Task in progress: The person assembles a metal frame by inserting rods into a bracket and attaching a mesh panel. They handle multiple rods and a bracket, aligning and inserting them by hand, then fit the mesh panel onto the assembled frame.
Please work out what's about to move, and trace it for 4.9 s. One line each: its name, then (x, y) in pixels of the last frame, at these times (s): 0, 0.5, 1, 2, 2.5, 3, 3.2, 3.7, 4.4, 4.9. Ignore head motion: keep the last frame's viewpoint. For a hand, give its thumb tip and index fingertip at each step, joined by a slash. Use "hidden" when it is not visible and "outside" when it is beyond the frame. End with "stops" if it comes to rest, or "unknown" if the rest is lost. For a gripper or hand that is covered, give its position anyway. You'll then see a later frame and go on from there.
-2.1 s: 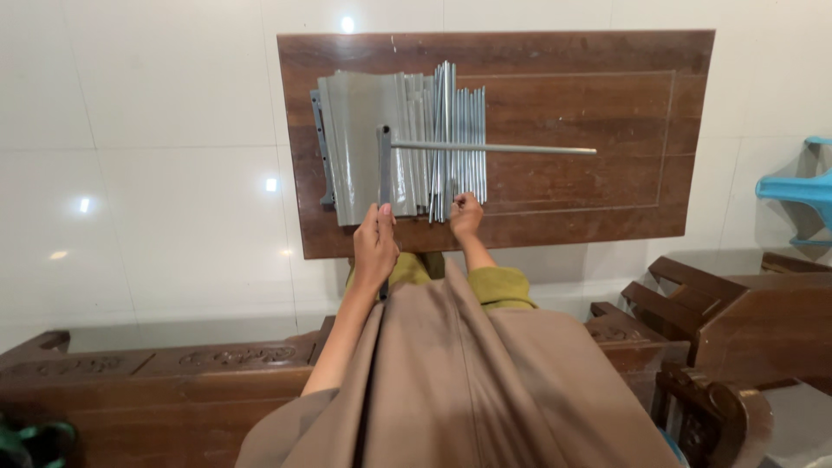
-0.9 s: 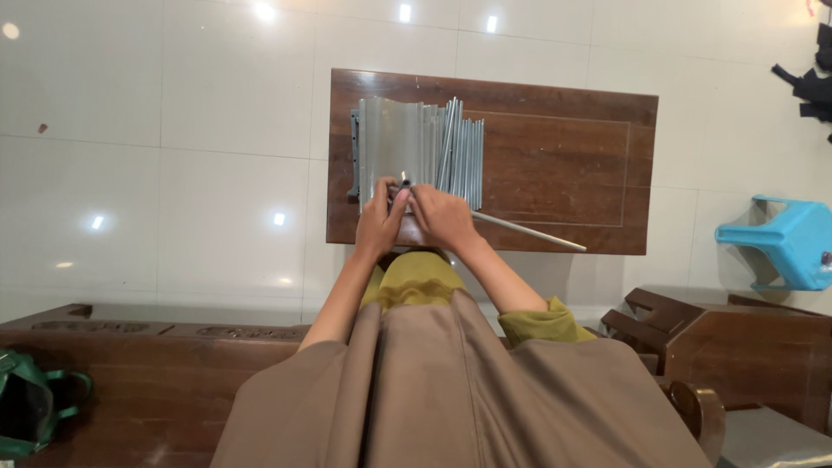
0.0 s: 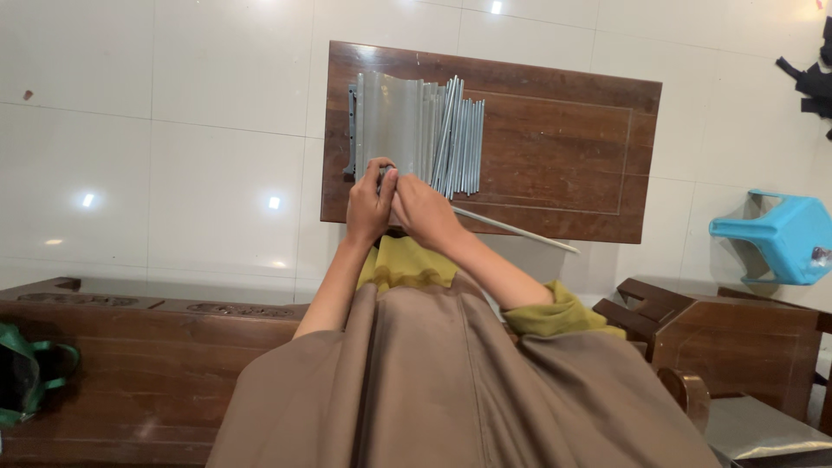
gray plastic shelf bracket: (385, 175) (393, 184) (395, 175) (393, 158) (405, 148) (398, 156) (399, 155) (403, 156) (402, 151) (343, 175)
silver metal rod: (487, 221) (464, 222) (506, 214) (472, 104) (464, 141) (457, 136) (450, 136) (457, 136) hidden hidden
left hand: (394, 169)/(391, 165) (396, 181)/(396, 171) (397, 170)/(399, 161) (394, 150)/(399, 145) (406, 133)/(410, 130) (397, 140)/(402, 141) (396, 139)/(402, 139) (401, 139)/(406, 140) (398, 136)/(403, 136) (312, 112)/(323, 114)
right hand: (390, 193)/(399, 189) (402, 193)/(406, 205) (406, 197)/(415, 190) (497, 163)/(502, 167) (456, 186)/(463, 185) (446, 193)/(452, 187) (447, 194)/(451, 188) (448, 195)/(452, 190) (431, 167)/(433, 169) (341, 174)/(341, 169)

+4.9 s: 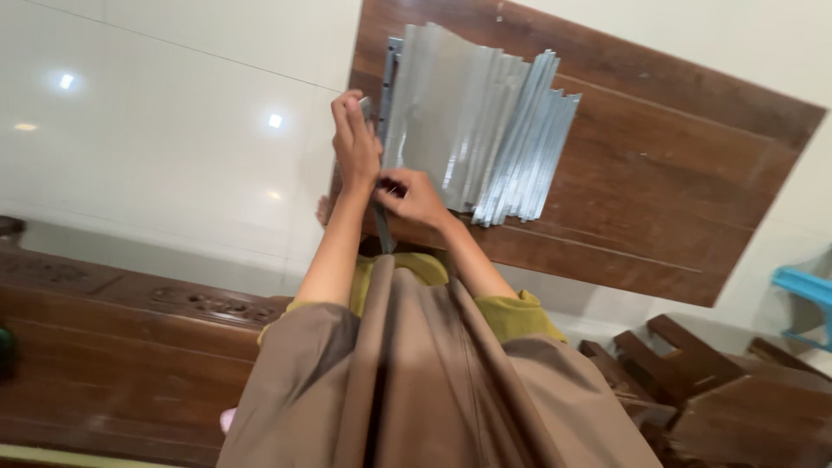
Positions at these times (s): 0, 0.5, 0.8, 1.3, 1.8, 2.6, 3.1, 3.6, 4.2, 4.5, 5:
gray plastic shelf bracket: (376, 179) (363, 119) (370, 111) (370, 116) (369, 115) (374, 110) stops
gray fabric shelf panel: (438, 120) (438, 120) (438, 120) (438, 120) (438, 120) (455, 131) (452, 128) (459, 134) (449, 122) stops
left hand: (351, 104)/(364, 100) (338, 103)/(343, 107) (345, 118)/(359, 123) (354, 126)/(372, 140) (378, 142)/(379, 140) (417, 165)/(418, 159) (434, 175)/(414, 150) (448, 178)/(442, 156) (396, 146)/(393, 129) (382, 130)/(379, 119) (376, 128)/(375, 121)
right hand: (378, 192)/(377, 180) (354, 124)/(368, 128) (358, 119)/(371, 127) (386, 148)/(389, 133) (399, 142)/(404, 138) (448, 163)/(453, 165) (495, 180)/(506, 164) (507, 183)/(522, 165) (454, 144)/(468, 126) (394, 125)/(401, 127) (391, 108)/(406, 109)

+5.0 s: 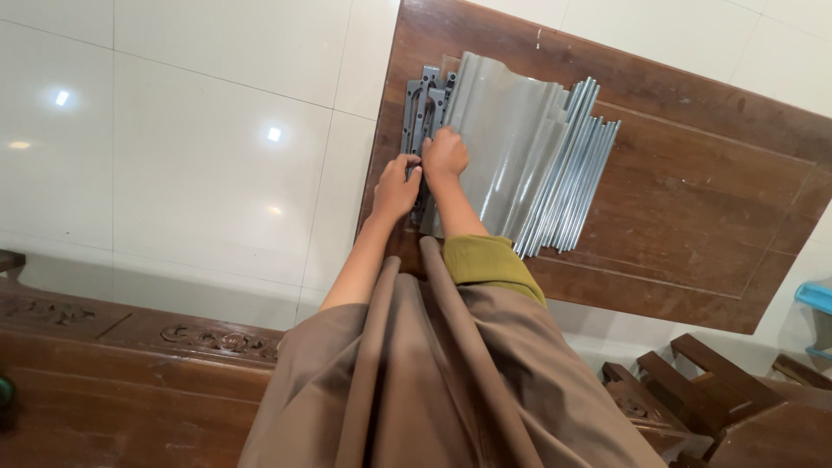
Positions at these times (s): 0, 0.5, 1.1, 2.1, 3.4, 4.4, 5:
gray plastic side bracket: (437, 143) (425, 173) (528, 160) (537, 153) (535, 221) (563, 273) (579, 286)
silver metal rod: hidden hidden hidden (557, 169) (665, 306) (815, 461) outside
left hand: (418, 168)/(416, 159) (393, 165)/(417, 196) (524, 171)/(524, 169) (534, 165)/(535, 161) (532, 242)/(533, 216) (571, 311)/(556, 242) (584, 327)/(569, 253)
right hand: (427, 140)/(443, 140) (423, 177)/(437, 178) (559, 228)/(564, 215) (549, 189)/(552, 196) (672, 326)/(669, 297) (754, 462)/(742, 438) (704, 459)/(702, 439)

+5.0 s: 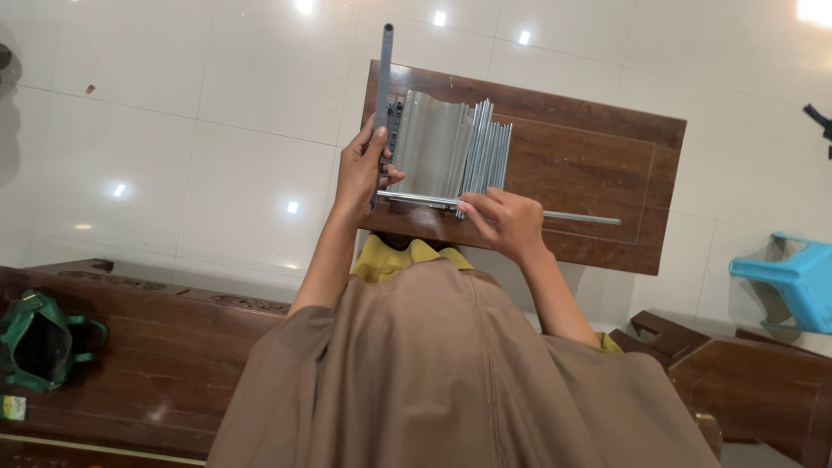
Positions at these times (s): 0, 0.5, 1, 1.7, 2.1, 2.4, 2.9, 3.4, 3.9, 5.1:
gray plastic side bracket: (381, 117) (390, 124) (389, 121) (381, 133) (392, 133) (387, 124) (391, 123) (396, 121) (387, 123) (410, 139)
silver metal rod: (497, 208) (496, 225) (498, 220) (491, 222) (483, 232) (489, 217) (485, 223) (485, 233) (488, 221) (490, 212)
left hand: (382, 130)/(384, 113) (388, 139)/(388, 122) (385, 139)/(385, 122) (377, 147)/(385, 132) (386, 153)/(388, 137) (384, 141)/(383, 124) (388, 140)/(386, 123) (390, 141)/(389, 123) (384, 139)/(384, 124) (408, 149)/(409, 141)
right hand: (461, 204)/(463, 200) (415, 216)/(433, 215) (394, 215)/(411, 204) (388, 217)/(407, 215) (391, 217)/(409, 230) (391, 212)/(409, 210) (393, 212)/(407, 214) (391, 208)/(403, 227) (391, 205)/(399, 213) (447, 207)/(454, 204)

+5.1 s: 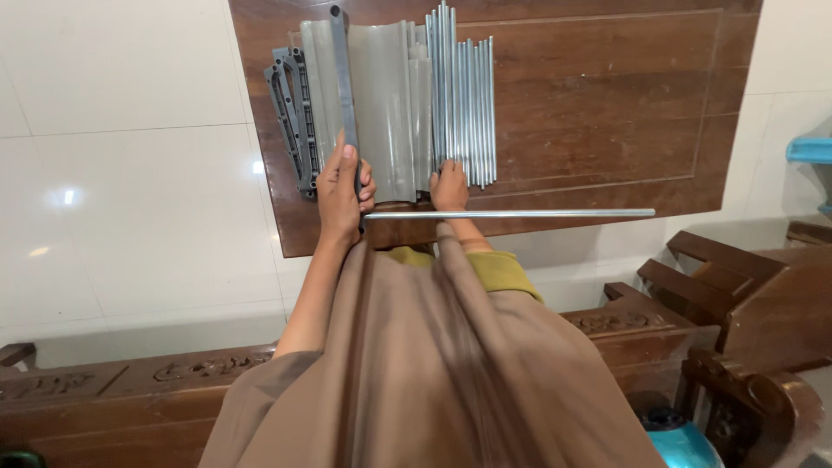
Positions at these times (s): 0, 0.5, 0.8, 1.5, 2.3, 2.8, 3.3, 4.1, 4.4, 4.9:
gray plastic side bracket: (348, 124) (347, 125) (343, 127) (308, 139) (226, 163) (292, 169) (312, 165) (346, 181) (314, 184) (346, 208)
silver metal rod: (508, 214) (504, 216) (505, 213) (537, 253) (528, 248) (534, 296) (482, 305) (521, 325) (522, 292) (538, 341)
silver metal rod: hidden (431, 99) (434, 95) (502, 330) hidden hidden hidden outside outside outside
left hand: (350, 146)/(348, 122) (347, 149)/(347, 125) (344, 151)/(344, 127) (312, 176)/(323, 134) (233, 204)/(243, 144) (291, 217)/(302, 162) (310, 223)/(310, 170) (338, 238)/(343, 185) (313, 230)/(324, 181) (344, 253)/(364, 209)
right hand: (434, 176)/(442, 169) (432, 172)/(444, 171) (439, 165)/(447, 162) (458, 231)/(454, 213) (422, 347)/(412, 327) (382, 284)/(373, 268) (385, 277)/(386, 253) (377, 259)/(390, 268) (371, 273)/(389, 245) (383, 265)/(403, 267)

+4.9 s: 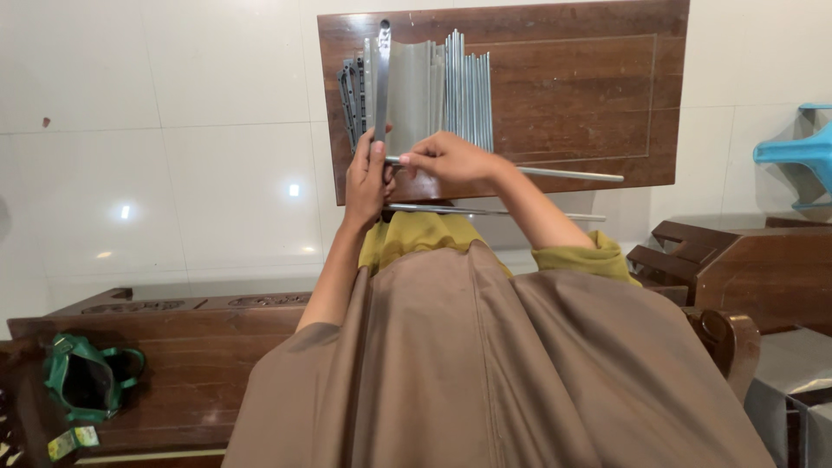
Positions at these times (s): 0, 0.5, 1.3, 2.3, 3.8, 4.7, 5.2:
gray plastic side bracket: (381, 120) (361, 120) (357, 125) (353, 129) (348, 105) (364, 110) (361, 110)
silver metal rod: (494, 212) (503, 198) (502, 199) (498, 187) (473, 145) stops
silver metal rod: (504, 169) (502, 154) (505, 154) (493, 140) (465, 104) (466, 120) (465, 115)
left hand: (378, 142)/(390, 126) (364, 141)/(386, 154) (360, 146)/(380, 166) (350, 143)/(378, 154) (348, 118)/(372, 131) (365, 123)/(384, 134) (362, 122)/(382, 133)
right hand: (400, 159)/(412, 171) (392, 163)/(402, 158) (391, 167)/(412, 167) (389, 163)/(403, 154) (468, 172)/(468, 173) (453, 162)/(461, 160) (453, 156)/(462, 159)

